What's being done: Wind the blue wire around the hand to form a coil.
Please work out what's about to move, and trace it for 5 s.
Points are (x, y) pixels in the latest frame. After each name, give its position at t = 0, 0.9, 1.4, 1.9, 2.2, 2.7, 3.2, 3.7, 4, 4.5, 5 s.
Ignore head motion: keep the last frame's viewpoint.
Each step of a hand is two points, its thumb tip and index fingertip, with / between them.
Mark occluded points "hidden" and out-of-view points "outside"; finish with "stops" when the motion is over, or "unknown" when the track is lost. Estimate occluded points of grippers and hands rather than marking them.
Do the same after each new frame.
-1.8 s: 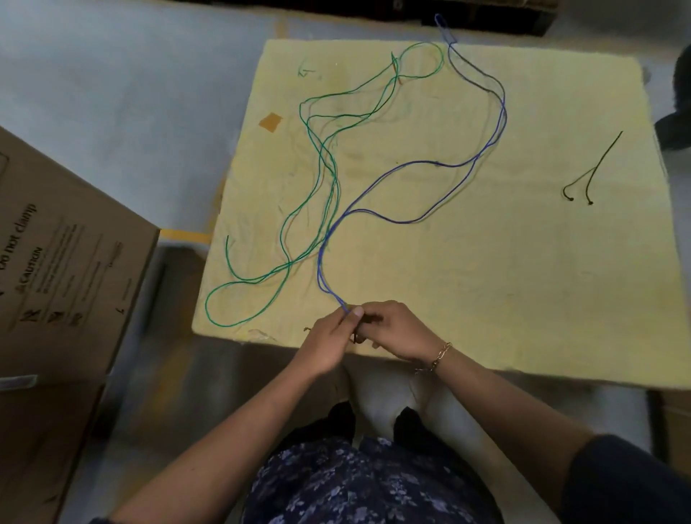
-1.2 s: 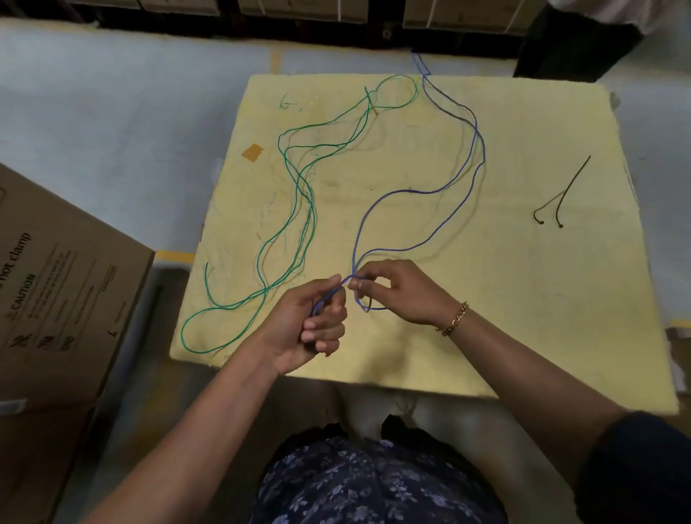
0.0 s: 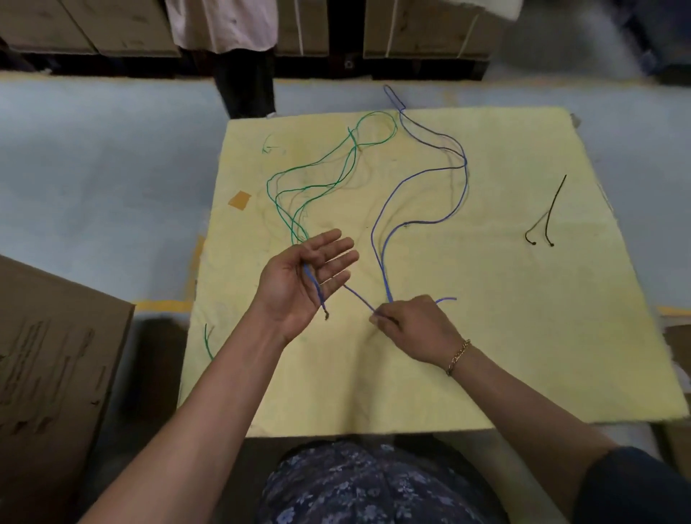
blue wire: (408, 223) (409, 205) (408, 227) (381, 256) (356, 263) (375, 238) (363, 262) (368, 253) (362, 265) (372, 272) (371, 256)
left hand: (321, 258)/(344, 237) (396, 292)/(392, 321) (337, 234)/(362, 240) (348, 254)/(373, 246) (340, 298)/(341, 314) (324, 296)/(311, 315) (353, 282)/(346, 307) (336, 244)/(345, 253) (337, 247)/(348, 234) (380, 288)/(403, 305) (358, 246)/(365, 267)
right hand: (375, 313)/(379, 321) (399, 285)/(389, 273) (401, 299)/(391, 308) (382, 318)/(380, 336) (415, 295)/(409, 310) (507, 263)/(488, 282) (440, 259)/(427, 213) (375, 287)/(377, 299) (367, 336)/(360, 346) (376, 312)/(379, 317) (386, 266)/(388, 287)

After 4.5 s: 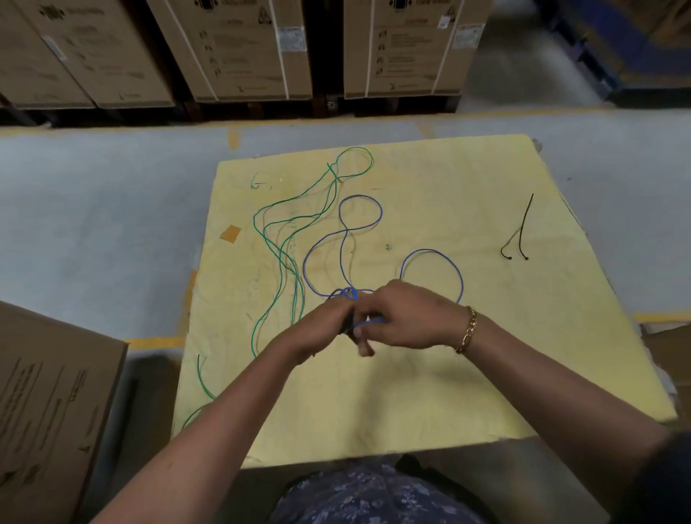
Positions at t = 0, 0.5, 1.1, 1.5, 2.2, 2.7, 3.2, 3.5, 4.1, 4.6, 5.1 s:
blue wire: (351, 291) (348, 276) (359, 291) (360, 295) (333, 275) (361, 294) (344, 266) (342, 276) (358, 286) (352, 260) (336, 269)
left hand: (359, 305)/(382, 320) (335, 267)/(340, 285) (351, 285)/(368, 285) (349, 304)/(357, 327) (321, 238)/(345, 224) (355, 294)/(391, 311) (324, 231)/(364, 222) (336, 242)/(350, 234) (358, 287)/(375, 314) (337, 234)/(376, 235) (351, 255)/(381, 255)
right hand: (356, 328)/(359, 333) (365, 285)/(369, 304) (347, 341)/(340, 343) (369, 294)/(376, 297) (369, 357)/(384, 367) (374, 282)/(383, 288) (355, 315)/(366, 329) (349, 336)/(361, 336) (373, 291)/(380, 296) (366, 269)/(371, 298) (349, 336)/(355, 338)

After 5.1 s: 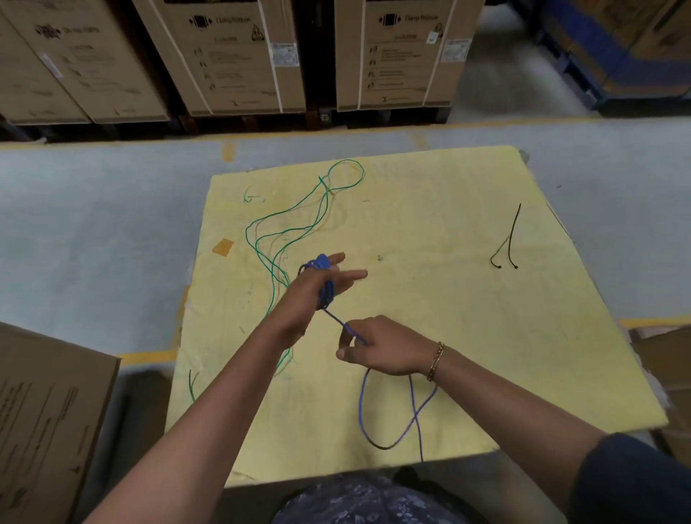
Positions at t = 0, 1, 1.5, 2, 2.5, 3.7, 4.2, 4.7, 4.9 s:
blue wire: (325, 283) (343, 314) (342, 302) (320, 271) (320, 293) (328, 295) (297, 304) (340, 316) (341, 300)
left hand: (339, 269)/(368, 269) (356, 324)/(337, 349) (337, 266)/(342, 294) (309, 227)/(343, 229) (341, 298)/(336, 324) (336, 277)/(327, 299) (319, 313)/(304, 326) (345, 295)/(333, 317) (332, 266)/(330, 290)
right hand: (339, 350)/(345, 351) (423, 275)/(430, 270) (363, 300)/(356, 297) (342, 351)/(351, 359) (379, 343)/(386, 347) (432, 244)/(440, 247) (437, 214)/(439, 228) (406, 260)/(393, 237) (363, 307)/(353, 298)

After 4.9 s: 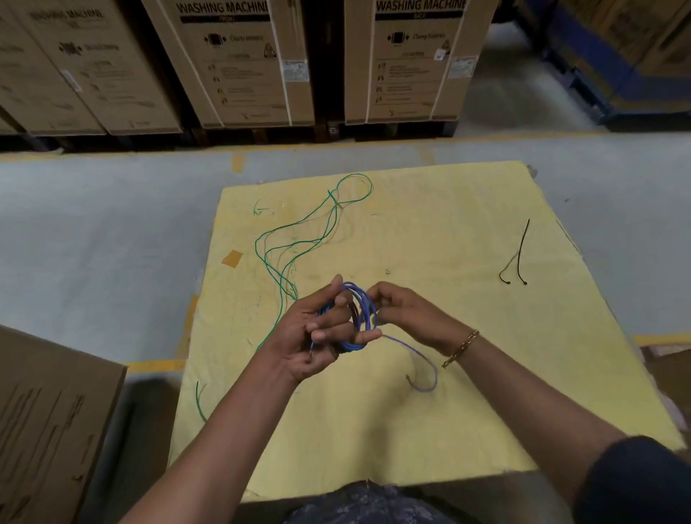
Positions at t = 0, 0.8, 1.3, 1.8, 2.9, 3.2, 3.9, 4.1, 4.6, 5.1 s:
blue wire: (351, 317) (304, 286) (348, 320) (346, 279) (357, 309) (343, 310) (375, 374) (383, 376) (386, 373) (390, 367)
left hand: (343, 283)/(341, 307) (311, 260)/(328, 265) (351, 285)/(365, 340) (335, 250)/(341, 268) (352, 281)/(346, 310) (352, 283)/(366, 306) (379, 330)/(377, 374) (378, 321)/(378, 372) (392, 329)/(377, 364) (393, 321)/(370, 352)
right hand: (373, 324)/(363, 314) (352, 349)/(355, 362) (368, 299)/(374, 305) (370, 305)/(375, 340) (381, 310)/(375, 326) (352, 380)/(358, 399) (400, 329)/(405, 298) (393, 349)/(384, 325) (384, 370)/(375, 366) (390, 343)/(395, 356)

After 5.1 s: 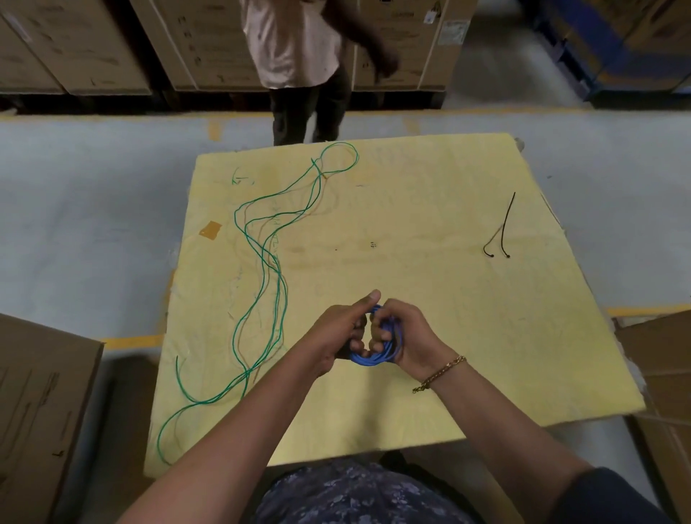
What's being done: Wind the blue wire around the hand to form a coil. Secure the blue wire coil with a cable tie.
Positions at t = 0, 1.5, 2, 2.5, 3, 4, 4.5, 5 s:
blue wire: (375, 338) (410, 319) (396, 302) (378, 291) (387, 295) (396, 297) (403, 300) (409, 301)
black cable tie: (492, 239) (501, 248) (484, 208) (472, 262) (406, 247) (412, 251) (422, 258) (422, 244)
left hand: (378, 292)/(355, 324) (385, 286)/(389, 320) (368, 276)/(379, 301) (351, 265)/(362, 289) (363, 268)/(373, 296) (378, 273)/(384, 298) (386, 281)/(396, 295) (390, 277)/(402, 289)
right hand: (374, 314)/(380, 327) (488, 255)/(490, 252) (472, 240)/(468, 238) (446, 295)/(438, 300) (403, 283)/(392, 288) (408, 290)/(409, 294) (414, 276)/(410, 279) (406, 281)/(400, 270)

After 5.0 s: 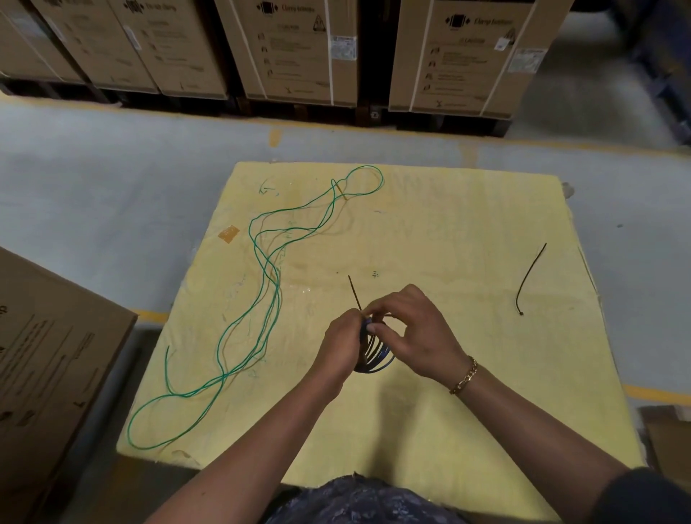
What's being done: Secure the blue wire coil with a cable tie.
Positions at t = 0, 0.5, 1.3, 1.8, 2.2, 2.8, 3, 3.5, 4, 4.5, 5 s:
blue wire: (374, 346) (375, 344) (365, 348) (359, 336) (364, 335) (359, 327) (357, 326) (356, 325) (355, 329) (355, 338) (358, 330)
black cable tie: (356, 299) (364, 295) (370, 291) (372, 299) (379, 285) (377, 288) (376, 287) (364, 278) (360, 280) (364, 290) (363, 288)
left hand: (361, 317)/(368, 332) (367, 312)/(370, 329) (359, 322)/(359, 339) (354, 308)/(352, 312) (353, 298)/(352, 307) (348, 297)/(346, 299) (351, 294)/(349, 296) (351, 285)/(345, 294) (352, 284)/(349, 296) (361, 297)/(352, 309) (360, 293)/(364, 288)
right hand: (371, 325)/(365, 313) (372, 314)/(372, 296) (368, 312)/(365, 311) (372, 302)/(370, 305) (378, 290)/(374, 296) (384, 281)/(361, 286) (383, 281)/(360, 281) (374, 288)/(374, 287) (370, 287)/(371, 290) (368, 289)/(359, 287) (365, 281)/(362, 282)

